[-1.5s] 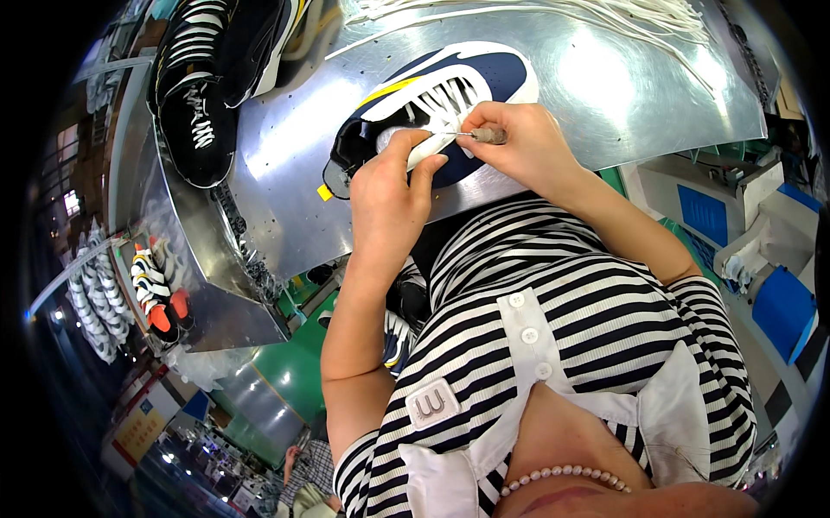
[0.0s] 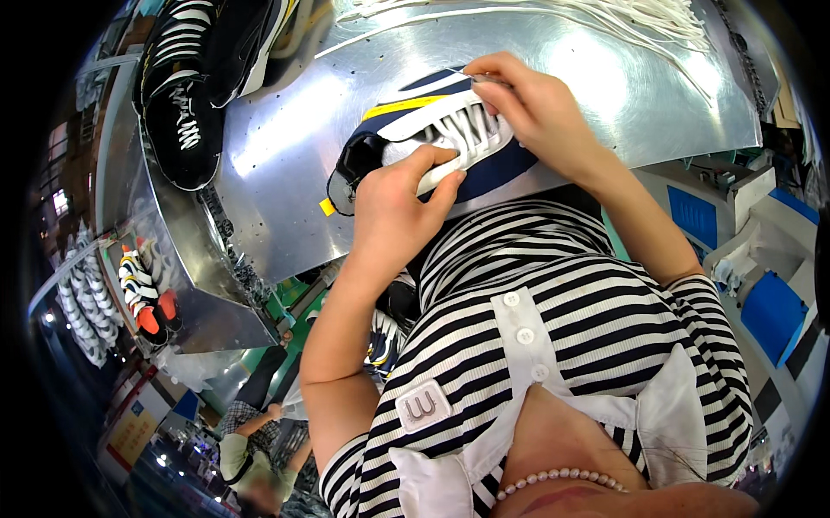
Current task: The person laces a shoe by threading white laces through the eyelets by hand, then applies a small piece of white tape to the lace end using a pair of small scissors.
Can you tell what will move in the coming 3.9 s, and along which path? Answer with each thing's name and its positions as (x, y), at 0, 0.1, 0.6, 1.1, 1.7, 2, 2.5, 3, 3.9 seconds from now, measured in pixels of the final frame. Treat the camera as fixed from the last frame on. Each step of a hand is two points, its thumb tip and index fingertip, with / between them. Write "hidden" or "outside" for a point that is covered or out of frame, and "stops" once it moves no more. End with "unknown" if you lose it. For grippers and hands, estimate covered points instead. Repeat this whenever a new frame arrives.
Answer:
navy and white laced shoe upper: (428, 136) (427, 134) (413, 157) (189, 204) (143, 173) stops
left hand: (461, 176)/(445, 163) (453, 189)/(433, 181) (419, 240)/(391, 215) (219, 145)/(205, 147) (173, 212)/(190, 141) (261, 281)/(218, 132) (441, 282)/(388, 142) (458, 233)/(411, 157) (301, 117)/(288, 88)
right hand: (482, 90)/(479, 80) (475, 81)/(473, 70) (488, 81)/(475, 73) (461, 81)/(459, 71) (427, 52)/(405, 19) (347, 162)/(288, 104) (390, 150)/(363, 144) (396, 163)/(374, 155) (441, 60)/(421, 34)

